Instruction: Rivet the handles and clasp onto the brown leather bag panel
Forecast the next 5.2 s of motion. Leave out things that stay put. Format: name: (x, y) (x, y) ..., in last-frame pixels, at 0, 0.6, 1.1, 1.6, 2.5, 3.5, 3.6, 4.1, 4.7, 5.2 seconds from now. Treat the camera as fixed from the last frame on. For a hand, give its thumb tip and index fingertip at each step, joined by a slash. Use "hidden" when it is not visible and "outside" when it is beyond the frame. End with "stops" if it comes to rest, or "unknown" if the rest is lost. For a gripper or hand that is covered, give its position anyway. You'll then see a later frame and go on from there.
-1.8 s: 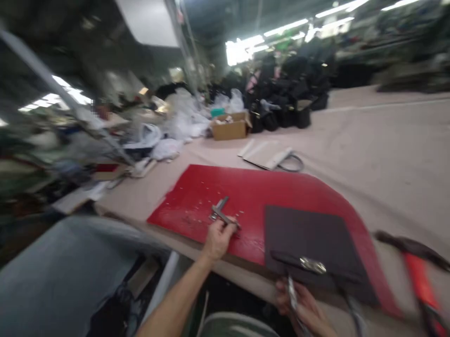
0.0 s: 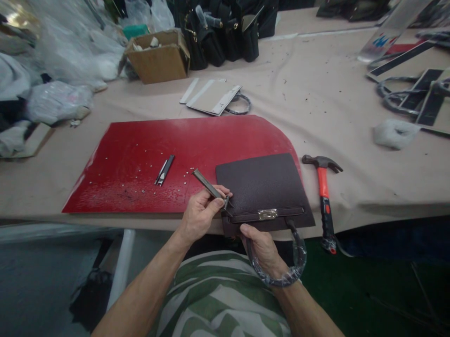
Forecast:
brown leather bag panel with handle: (263, 195) (260, 195) (260, 195) (261, 198) (266, 187) (263, 180) stops
claw hammer with orange and black handle: (325, 198) (325, 198) (325, 198) (325, 198) (325, 198) (325, 198) (325, 198) (330, 199) (396, 182) (338, 204)
flat steel pronged punch: (211, 187) (212, 191) (210, 191) (210, 192) (216, 182) (236, 184) (236, 184) (239, 183) stops
left hand: (226, 197)/(226, 197) (225, 202)/(226, 200) (224, 202)/(225, 200) (223, 202)/(225, 202) (228, 193)/(230, 192) (237, 194)/(241, 190) (237, 194)/(241, 190) (240, 194)/(244, 193) stops
right hand: (241, 225)/(236, 224) (239, 223)/(235, 218) (239, 222)/(234, 219) (238, 222)/(235, 238) (241, 211)/(237, 224) (264, 239)/(259, 242) (274, 248)/(268, 254) (322, 196)/(327, 196) (356, 188)/(343, 202) (331, 206)/(338, 221)

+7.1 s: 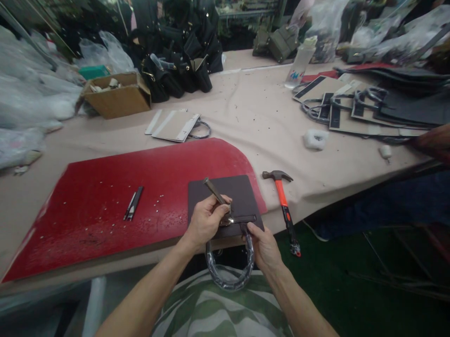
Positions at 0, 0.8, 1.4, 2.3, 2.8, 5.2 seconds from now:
brown leather bag panel with handle: (225, 209) (212, 208) (209, 210) (201, 203) (198, 201) hidden
right hand: (247, 222)/(247, 221) (236, 225)/(233, 218) (232, 227)/(230, 230) (224, 217)/(225, 221) (234, 221)/(232, 229) unknown

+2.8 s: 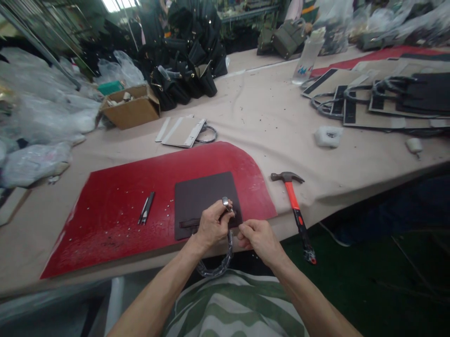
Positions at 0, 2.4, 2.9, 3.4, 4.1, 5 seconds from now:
flat steel pronged punch: (227, 206) hidden hidden (117, 198) (116, 211) (116, 211)

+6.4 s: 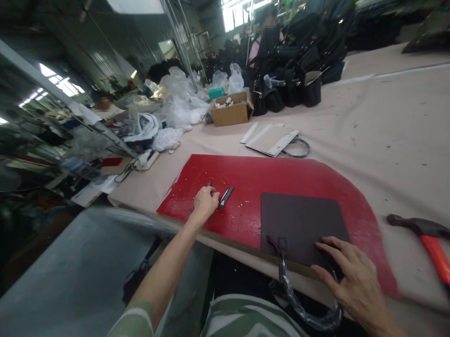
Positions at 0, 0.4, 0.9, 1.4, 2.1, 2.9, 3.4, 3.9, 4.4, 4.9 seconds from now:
claw hammer with orange and black handle: (440, 262) (440, 262) (440, 262) (440, 262) (440, 262) (440, 262) (440, 262) (440, 262) (440, 262) outside
black steel punch: (226, 198) (228, 194) (225, 190) (227, 192) (287, 225) (288, 232) (295, 241) (299, 244) (306, 247) (306, 245)
left hand: (217, 193)/(216, 193) (230, 196)/(224, 197) (223, 193)/(222, 191) (225, 194)/(221, 195) (289, 227)/(279, 221) (289, 238)/(286, 231) (293, 246)/(293, 239) (297, 247)/(301, 244) (300, 249)/(305, 246) (301, 251)/(307, 247)
right hand: (318, 261)/(319, 246) (316, 261)/(318, 247) (319, 263)/(318, 248) (318, 264)/(319, 249) (317, 264)/(318, 249) (316, 265)/(318, 248) (318, 264)/(319, 249) (320, 264)/(320, 249) (416, 284)/(419, 273) (446, 290)/outside

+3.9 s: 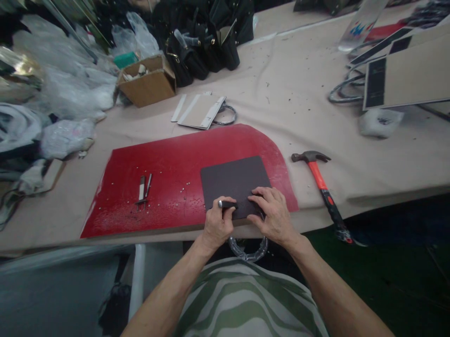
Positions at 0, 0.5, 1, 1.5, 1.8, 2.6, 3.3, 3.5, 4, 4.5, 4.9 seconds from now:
claw hammer with orange and black handle: (323, 189) (323, 189) (333, 200) (309, 261) (304, 255) (292, 197) (295, 214) (281, 215) (281, 191) (271, 189) (272, 186)
black steel punch: (227, 204) (233, 204) (234, 201) (237, 203) (236, 204) (234, 200) (235, 198) (234, 199) (235, 199) (231, 204) (229, 204)
right hand: (250, 211)/(250, 199) (303, 197)/(305, 189) (318, 192)/(320, 193) (314, 241)/(325, 250) (306, 239)/(319, 251) (282, 189)/(288, 202) (286, 202)/(294, 216) (278, 208)/(289, 218) (272, 189)/(279, 198) (263, 191)/(266, 192) (263, 189)/(267, 191)

